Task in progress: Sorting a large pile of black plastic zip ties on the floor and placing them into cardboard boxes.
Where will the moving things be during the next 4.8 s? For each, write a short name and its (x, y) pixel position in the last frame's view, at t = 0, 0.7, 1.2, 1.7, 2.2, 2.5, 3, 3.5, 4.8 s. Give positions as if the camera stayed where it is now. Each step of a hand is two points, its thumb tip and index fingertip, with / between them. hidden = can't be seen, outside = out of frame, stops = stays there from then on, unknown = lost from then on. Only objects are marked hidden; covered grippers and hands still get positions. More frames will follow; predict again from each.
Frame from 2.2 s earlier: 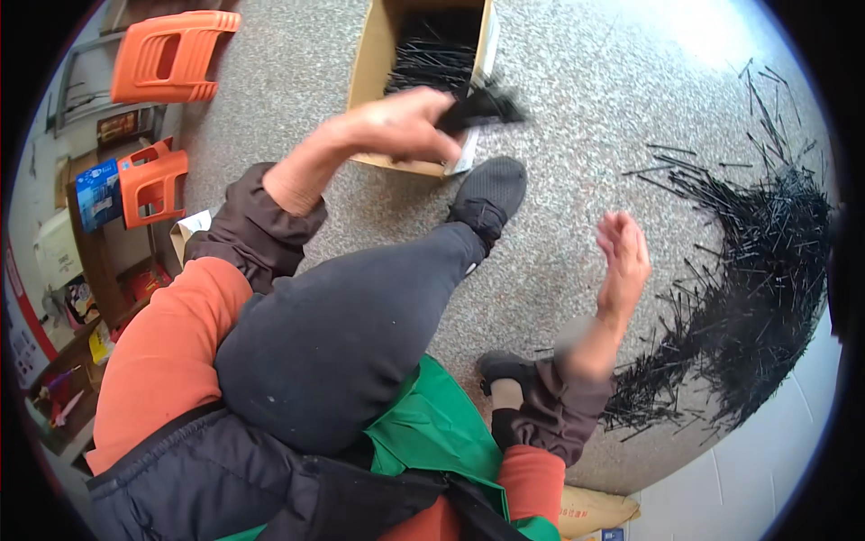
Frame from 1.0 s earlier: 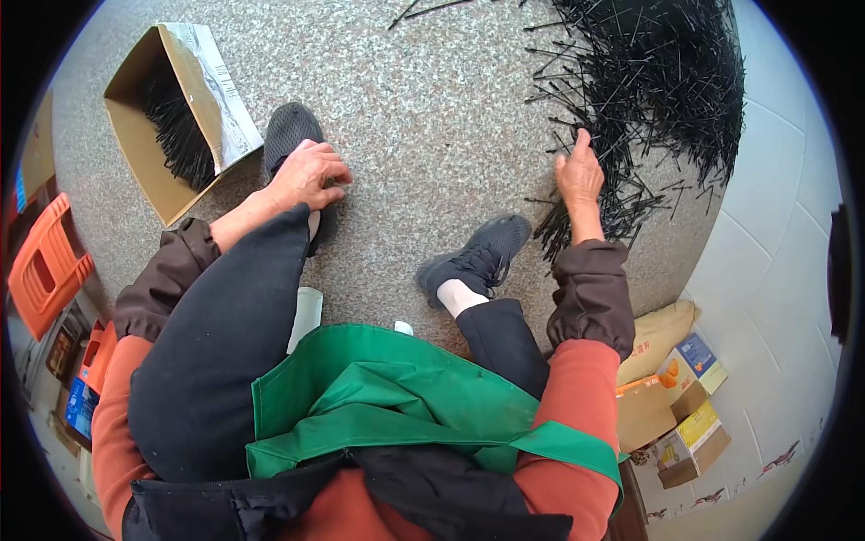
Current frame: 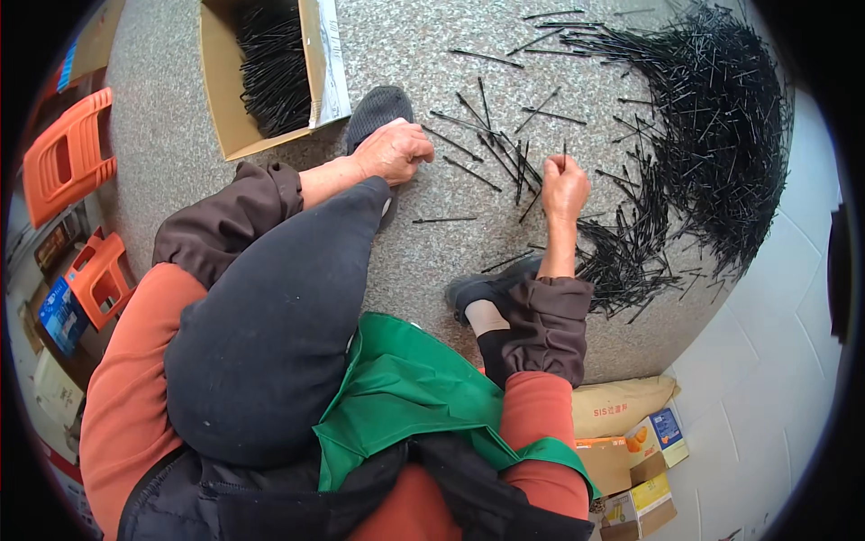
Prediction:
bundle of black zip ties: (564, 160) (569, 113) (505, 107) (480, 109) (459, 120) (455, 120) (548, 168) (586, 222) (596, 160)
right hand: (547, 158)/(550, 159) (556, 111)/(562, 117) (501, 112)/(511, 110) (475, 115)/(488, 114) (450, 123)/(467, 122) (457, 125)/(468, 124) (533, 164)/(552, 163) (588, 197)/(583, 210) (577, 154)/(580, 162)

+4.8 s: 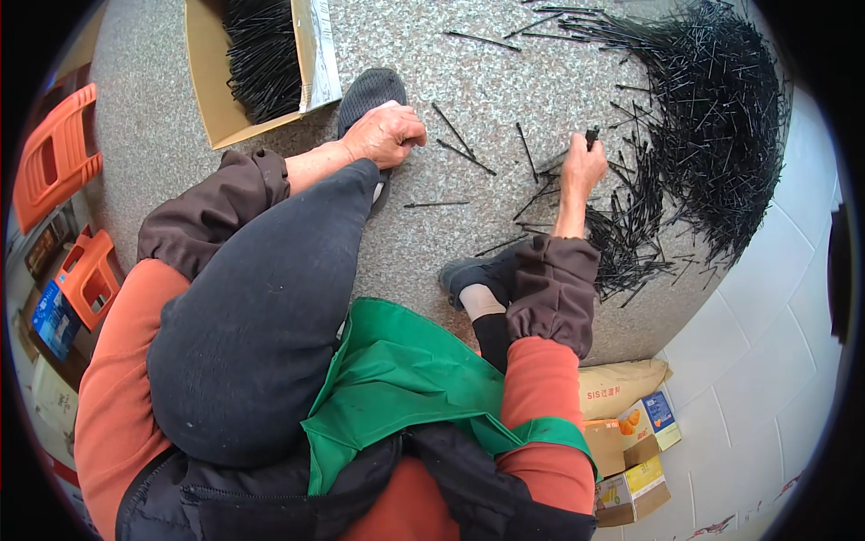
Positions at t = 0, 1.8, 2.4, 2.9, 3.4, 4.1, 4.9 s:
bundle of black zip ties: (591, 143) (568, 194) (541, 172) (456, 161) (469, 136) (436, 211) (537, 253)
right hand: (572, 137)/(574, 145) (555, 188)/(561, 188) (531, 169)/(538, 172) (452, 165)/(460, 156) (457, 138)/(473, 139) (435, 209)/(433, 208) (553, 231)/(544, 242)

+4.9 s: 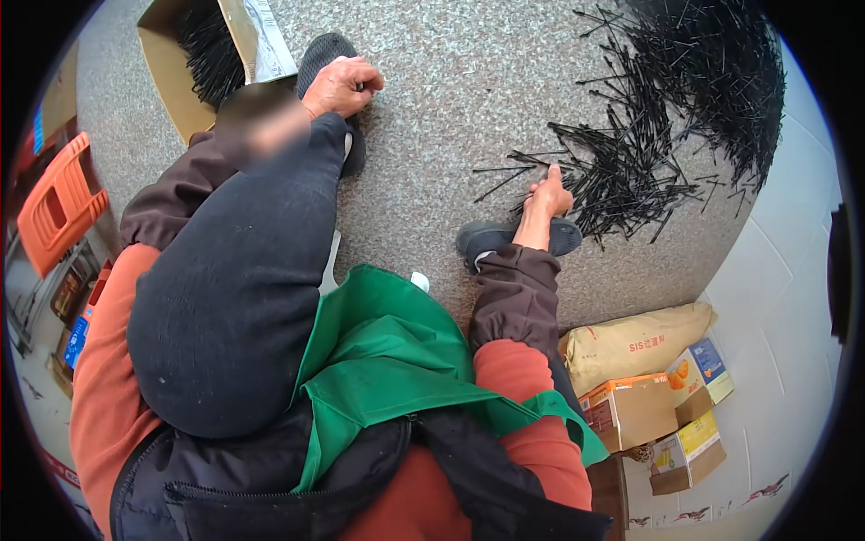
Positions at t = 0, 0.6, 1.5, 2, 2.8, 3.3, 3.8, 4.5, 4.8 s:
bundle of black zip ties: (543, 193) (543, 194) (500, 126) (476, 143) (535, 124) (505, 78) (556, 154) (426, 182) (503, 138)
right hand: (555, 166)/(548, 180) (532, 180)/(532, 191) (485, 125)/(488, 132) (471, 145)/(481, 125) (531, 126)/(544, 126) (494, 79)/(509, 85) (541, 144)/(544, 148) (427, 182)/(421, 175) (504, 141)/(504, 130)

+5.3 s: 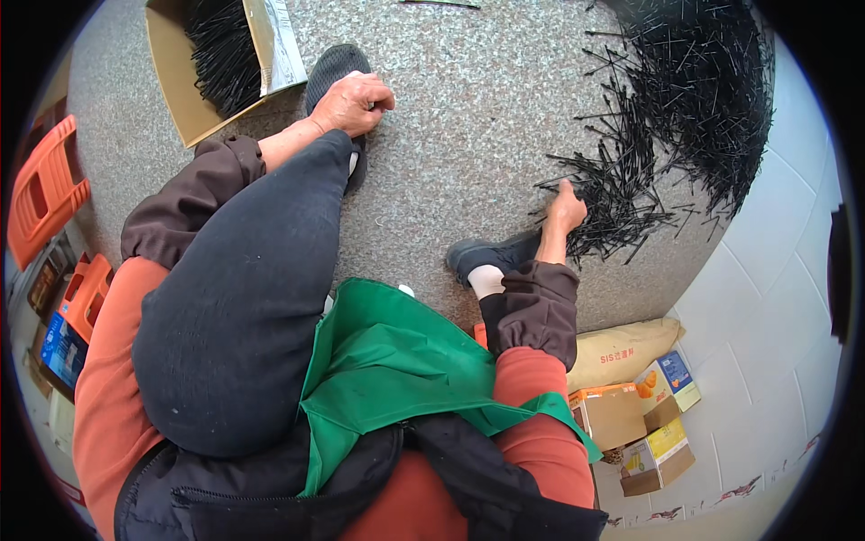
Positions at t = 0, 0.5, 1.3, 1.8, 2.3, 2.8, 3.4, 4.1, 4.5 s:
bundle of black zip ties: (568, 200) (559, 141) (542, 91) (479, 77) (544, 154) (530, 179) (532, 144) (542, 110) (532, 94)
right hand: (566, 180)/(568, 195) (550, 134)/(553, 145) (526, 90)/(535, 87) (468, 83)/(483, 71) (525, 136)/(531, 143) (525, 180)/(534, 166) (516, 139)/(531, 150) (538, 115)/(539, 100) (519, 99)/(534, 101)

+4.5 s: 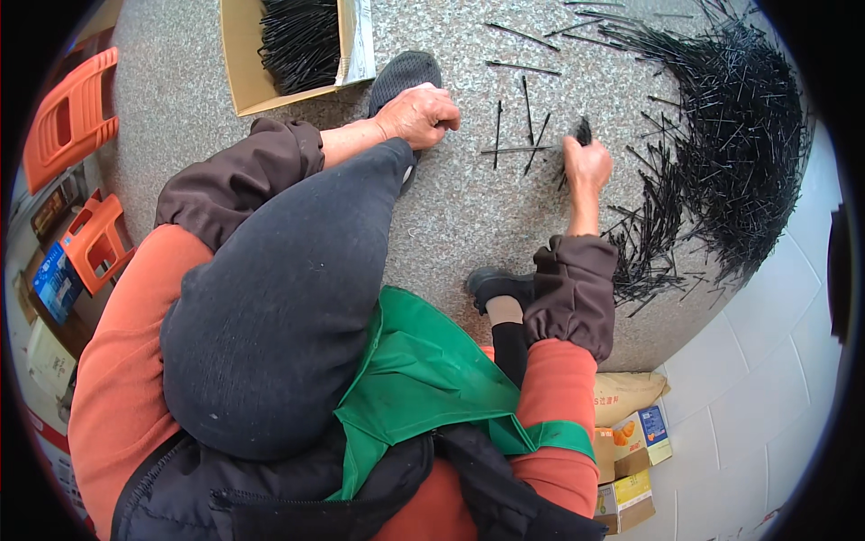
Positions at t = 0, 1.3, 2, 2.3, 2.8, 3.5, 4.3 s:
bundle of black zip ties: (581, 139) (543, 150) (545, 162) (541, 157) (511, 141) (526, 67) (484, 113)
left hand: (442, 125)/(448, 124) (442, 123)/(448, 124) (442, 125)/(448, 125) (442, 124)/(449, 125) (442, 124)/(450, 126) (439, 130)/(448, 131) (493, 122)/(500, 116)
right hand: (568, 142)/(581, 146) (529, 157)/(539, 150) (539, 156)/(526, 144) (531, 155)/(515, 140) (503, 151)/(519, 144) (524, 61)/(524, 48) (484, 100)/(473, 108)

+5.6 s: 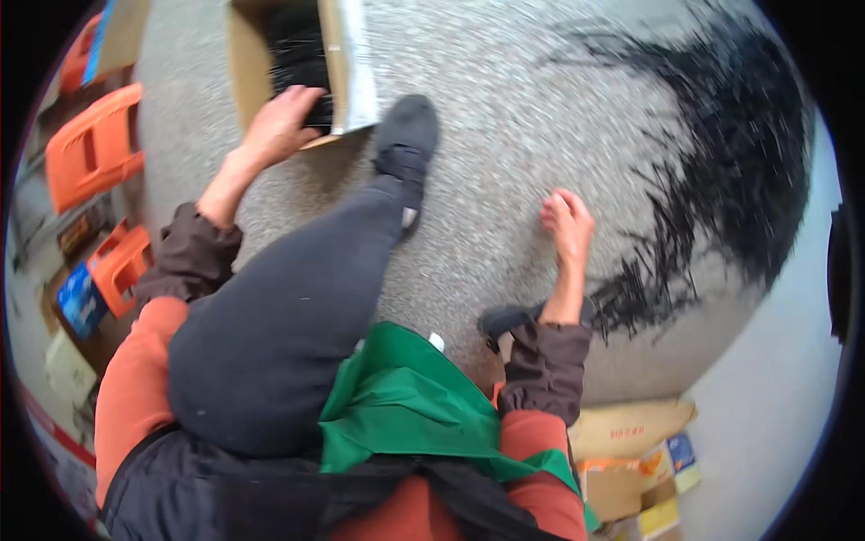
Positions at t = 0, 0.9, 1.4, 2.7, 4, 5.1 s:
handful of loose black zip ties: hidden (575, 140) (531, 155) stops
small bunch of black zip ties: hidden hidden (572, 211) (587, 223) (626, 232) (606, 205)
left hand: (311, 128)/(320, 92) (441, 186)/(451, 178) (442, 170)/(452, 169) stops
right hand: (559, 198)/(558, 193) (574, 172)/(582, 161) (568, 210)/(574, 211) (578, 217)/(588, 222) (626, 222)/(623, 230) (595, 196)/(600, 206)

